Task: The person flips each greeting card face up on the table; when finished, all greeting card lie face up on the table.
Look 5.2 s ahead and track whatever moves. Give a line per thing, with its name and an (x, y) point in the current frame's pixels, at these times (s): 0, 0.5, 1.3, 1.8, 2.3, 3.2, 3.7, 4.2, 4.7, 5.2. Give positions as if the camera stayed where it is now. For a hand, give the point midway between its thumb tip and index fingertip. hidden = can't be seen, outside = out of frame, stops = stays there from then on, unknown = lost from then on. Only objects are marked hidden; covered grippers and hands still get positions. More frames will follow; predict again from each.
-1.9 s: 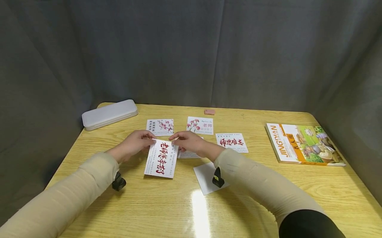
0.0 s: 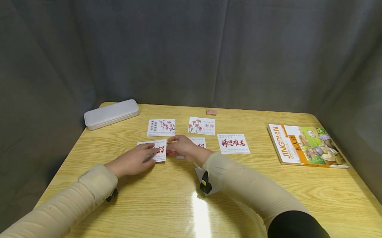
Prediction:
white greeting card with red calligraphy 桃李满天下: (209, 179) (209, 179) (209, 179) (209, 179) (219, 176) (215, 174) (216, 154) (212, 149) (209, 147) (210, 146)
left hand: (160, 153) (159, 155) (174, 152) (206, 179) (210, 186) (206, 179) (198, 146) (194, 144) stops
right hand: (169, 143) (166, 147) (200, 144) (226, 155) (226, 160) (223, 164) (227, 148) (225, 144) (224, 146) (223, 147)

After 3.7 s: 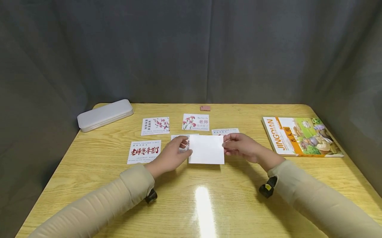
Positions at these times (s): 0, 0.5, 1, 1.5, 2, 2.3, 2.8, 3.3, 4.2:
white greeting card with red calligraphy 桃李满天下: (207, 149) (203, 145) (199, 143) (200, 142) (200, 153) (199, 163) (197, 166) (197, 135) (205, 153)
left hand: (192, 143) (188, 141) (186, 141) (187, 142) (186, 140) (194, 148) (195, 148) (183, 136) (191, 146)
right hand: (222, 143) (219, 140) (218, 142) (217, 143) (215, 146) (210, 149) (206, 149) (211, 140) (222, 146)

